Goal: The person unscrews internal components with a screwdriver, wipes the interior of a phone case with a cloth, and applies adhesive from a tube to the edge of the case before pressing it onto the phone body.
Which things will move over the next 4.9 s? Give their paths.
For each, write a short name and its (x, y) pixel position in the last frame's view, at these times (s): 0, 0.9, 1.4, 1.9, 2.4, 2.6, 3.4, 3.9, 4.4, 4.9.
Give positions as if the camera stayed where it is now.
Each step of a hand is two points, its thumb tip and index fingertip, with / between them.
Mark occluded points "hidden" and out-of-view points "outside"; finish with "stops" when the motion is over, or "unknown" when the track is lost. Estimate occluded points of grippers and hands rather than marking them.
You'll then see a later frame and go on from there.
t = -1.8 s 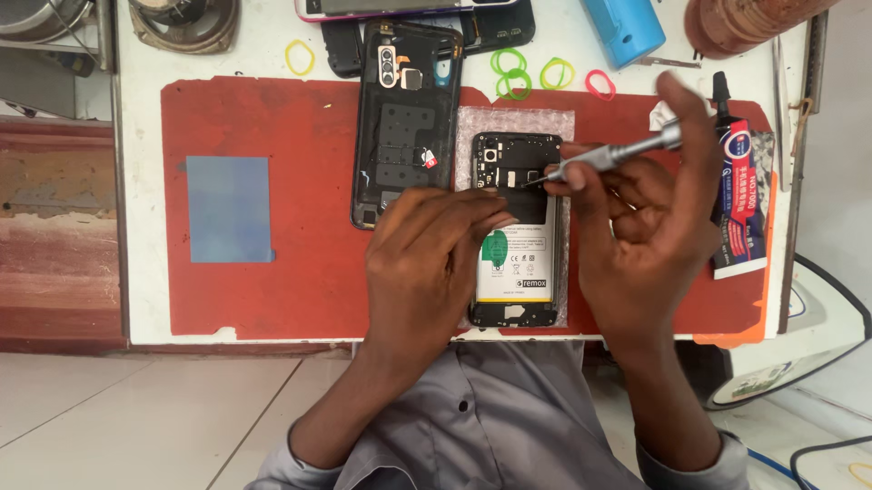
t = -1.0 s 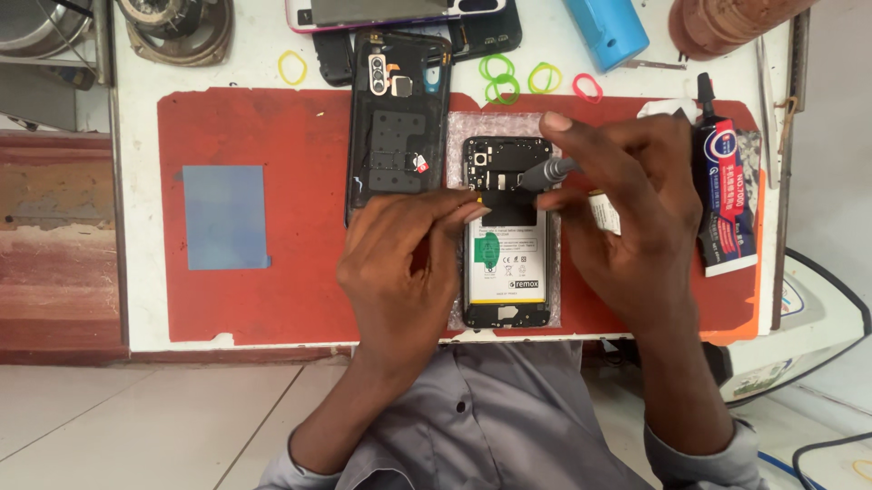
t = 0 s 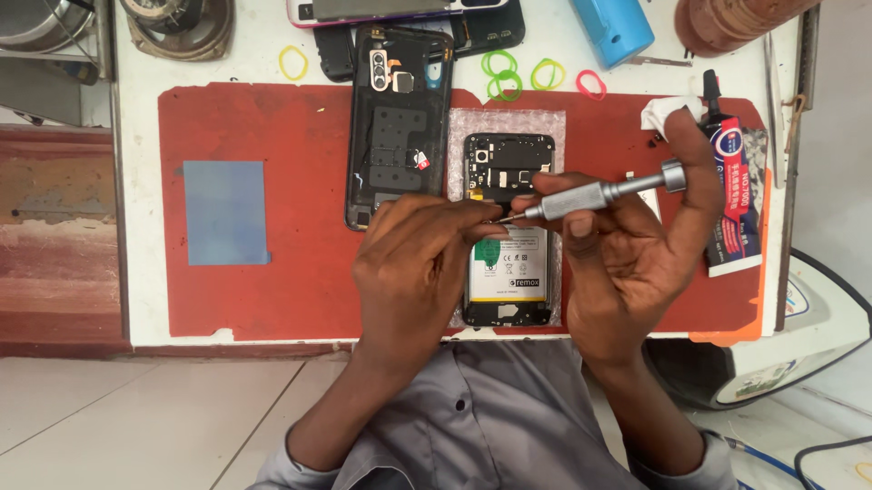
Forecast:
silver precision screwdriver: (589, 197) (596, 175) (594, 172) (602, 157) (558, 143) (558, 144) (477, 187) (493, 177) (477, 177) (484, 165)
left hand: (473, 225)/(483, 213) (467, 216)/(479, 200) (483, 222)/(486, 199) (438, 213)/(460, 196) (435, 215)/(456, 184) (434, 219)/(457, 186) (438, 216)/(454, 188) (436, 203)/(439, 180) (430, 205)/(428, 180) (420, 204)/(409, 182)
right hand: (578, 209)/(688, 135) (592, 185)/(698, 98) (597, 179)/(681, 90) (598, 152)/(672, 88) (543, 157)/(619, 78) (532, 151)/(614, 78) (503, 202)/(471, 153) (526, 192)/(482, 142) (524, 181)/(453, 143) (524, 182)/(461, 122)

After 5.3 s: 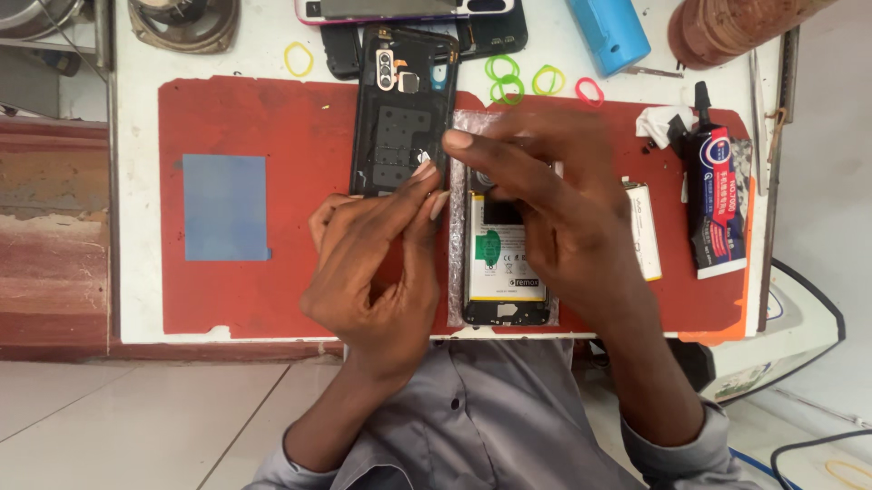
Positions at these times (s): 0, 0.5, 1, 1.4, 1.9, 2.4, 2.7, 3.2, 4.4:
silver precision screwdriver: (481, 180) (487, 170) (587, 179) (584, 179) (670, 144) (584, 92) (583, 93) (538, 113) (527, 121)
left hand: (430, 201)/(425, 175) (441, 204)/(437, 182) (446, 225)/(472, 205) (452, 224)/(479, 200) (441, 214)/(462, 190) (505, 246)/(504, 228) (504, 244)/(504, 227) (503, 246)/(505, 228) (487, 223)/(479, 214)
right hand: (520, 185)/(452, 136) (482, 188)/(474, 128) (582, 189)/(700, 105) (571, 194)/(685, 103) (651, 157)/(762, 91) (565, 105)/(642, 13) (563, 113)/(643, 23) (561, 122)/(539, 57) (564, 117)/(526, 59)

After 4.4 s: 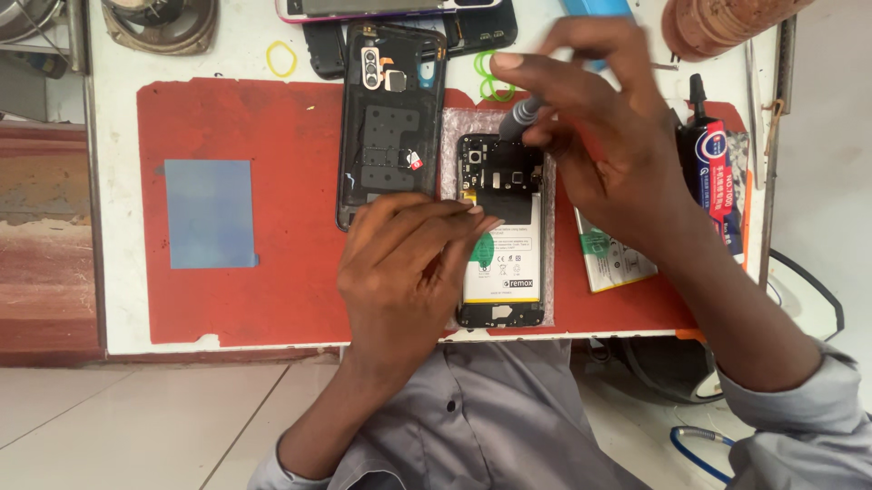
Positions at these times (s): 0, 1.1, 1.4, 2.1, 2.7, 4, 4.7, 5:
silver precision screwdriver: (519, 117) (525, 116) (513, 117) (544, 91) (538, 137) (551, 145) (526, 119) (496, 134)
left hand: (480, 223)/(471, 214) (446, 228)/(470, 201) (473, 222)/(468, 219) (478, 219)/(464, 216) (478, 216)/(467, 207) (491, 224)/(442, 161) (482, 215)/(436, 156) (420, 193)/(354, 135)
right hand: (558, 113)/(517, 52) (526, 125)/(525, 52) (506, 137)/(511, 57) (510, 113)/(552, 25) (518, 158)/(570, 32) (528, 168)/(585, 66) (504, 141)/(558, 46) (508, 145)/(502, 82)

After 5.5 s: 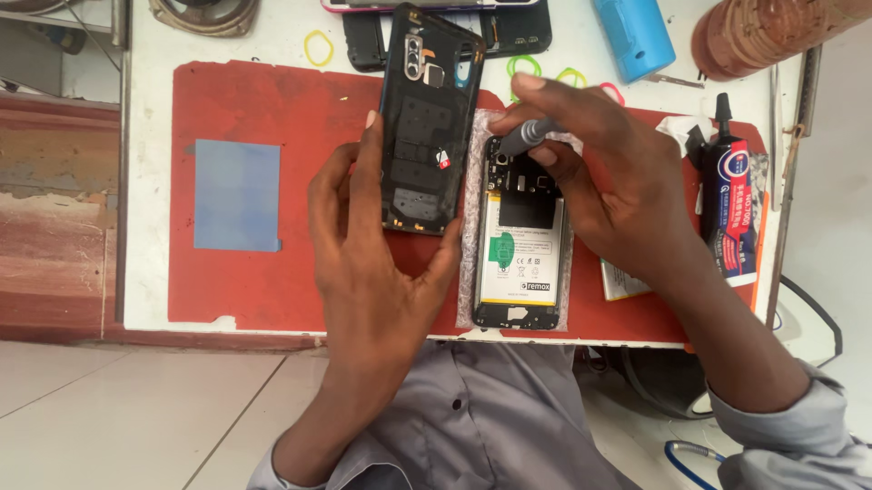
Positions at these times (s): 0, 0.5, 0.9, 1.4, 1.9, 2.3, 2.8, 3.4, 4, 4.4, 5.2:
silver precision screwdriver: (526, 135) (523, 136) (532, 132) (522, 146) (527, 153) (545, 150) (542, 171) (654, 184) (613, 169) stops
blue-black phone back cover with frame: (428, 122) (433, 156) (388, 133) (403, 165) (352, 127) (308, 147) (393, 178) (438, 192) (393, 203) (533, 270) (516, 247)
stained white cloth: (759, 170) (759, 170) (759, 170) (759, 170) (759, 170) (759, 170) (759, 170) (759, 170) (751, 186) (839, 157) (550, 232)
silver camera lens cover: (413, 56) (436, 87) (454, 111) stops
left hand: (455, 222)/(367, 123) (381, 268)/(413, 187) (336, 230)/(334, 178) (338, 257)/(365, 195) (319, 207)/(295, 182) (356, 243)/(301, 185) (431, 272)/(392, 164) (373, 223)/(444, 143) (308, 204)/(422, 152) (478, 237)/(496, 141) (470, 256)/(483, 148)
right hand: (532, 153)/(529, 89) (508, 160)/(525, 79) (518, 152)/(534, 76) (535, 161)/(511, 98) (501, 175)/(516, 101) (505, 170)/(542, 84) (501, 179)/(523, 115) (608, 171)/(631, 106) (761, 198)/(767, 171) outside (542, 265)/(552, 224)

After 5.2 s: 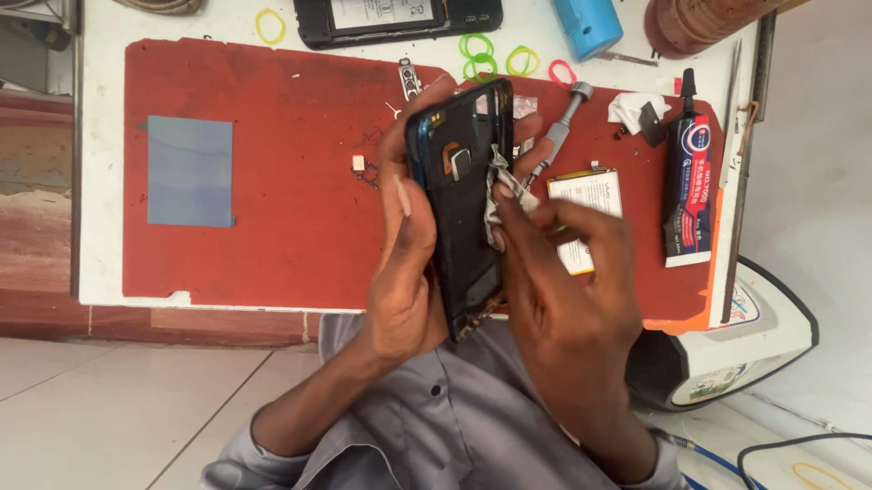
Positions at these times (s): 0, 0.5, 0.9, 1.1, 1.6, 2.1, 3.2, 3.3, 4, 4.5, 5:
blue-black phone back cover with frame: (461, 204) (451, 227) (435, 238) (413, 244) (409, 243) (477, 260) (486, 311) (481, 316) (525, 203) (565, 151) (524, 327)
stained white cloth: (505, 197) (503, 208) (511, 237) (511, 244) (519, 250) (606, 257) (618, 282) (612, 287) (599, 228) (610, 208) (684, 275)
left hand: (405, 205)/(429, 108) (473, 292)/(419, 161) (472, 308)/(407, 168) (467, 343)/(468, 149) (451, 331)/(430, 155) (530, 396)/(427, 172) (534, 365)/(528, 234) (529, 364)/(526, 247) (562, 278)/(542, 129) (595, 244)/(515, 45) (602, 388)/(519, 204)
right hand: (497, 230)/(501, 184) (514, 252)/(506, 208) (519, 282)/(516, 238) (521, 283)/(526, 251) (551, 274)/(551, 253) (536, 296)/(609, 215) (530, 348)/(637, 221) (537, 340)/(631, 222) (546, 304)/(596, 202) (588, 273)/(584, 220) (665, 316)/(632, 208)

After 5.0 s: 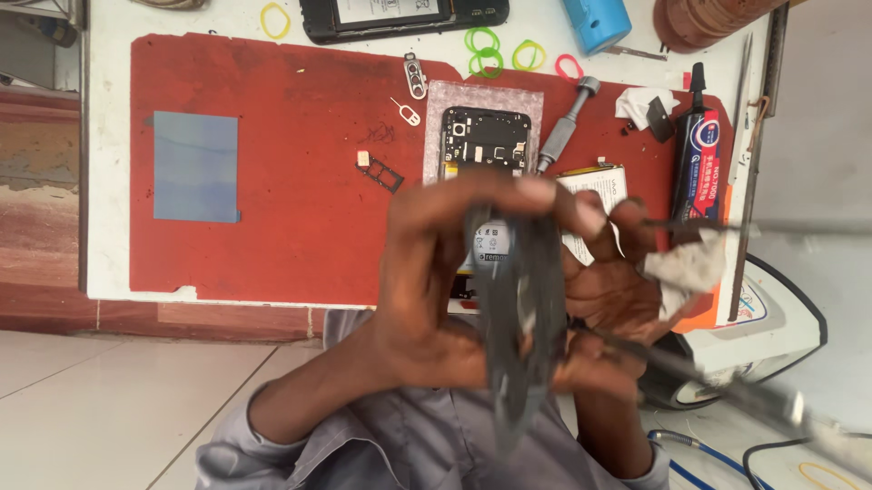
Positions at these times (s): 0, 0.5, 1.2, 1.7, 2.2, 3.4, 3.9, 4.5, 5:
blue-black phone back cover with frame: (525, 320) (553, 313) (475, 326) (421, 241) (447, 231) (498, 330) (328, 237) (260, 218) (428, 229)
stained white cloth: (685, 269) (647, 310) (602, 255) (569, 268) (495, 304) (495, 312) (636, 138) (629, 169) (629, 169)
left hand: (601, 380)/(519, 194) (517, 305)/(569, 237) (497, 288)/(506, 240) (431, 318)/(459, 246) (444, 305)/(453, 242) (492, 333)/(556, 179) (212, 208)/(341, 109) (164, 169)/(245, 90) (460, 257)/(388, 124)
right hand: (666, 310)/(634, 203) (583, 329)/(615, 233) (509, 363)/(586, 235) (489, 349)/(580, 229) (514, 289)/(521, 277) (496, 395)/(479, 348) (676, 141)/(695, 120) (514, 197)/(540, 154) (515, 234)/(484, 193)

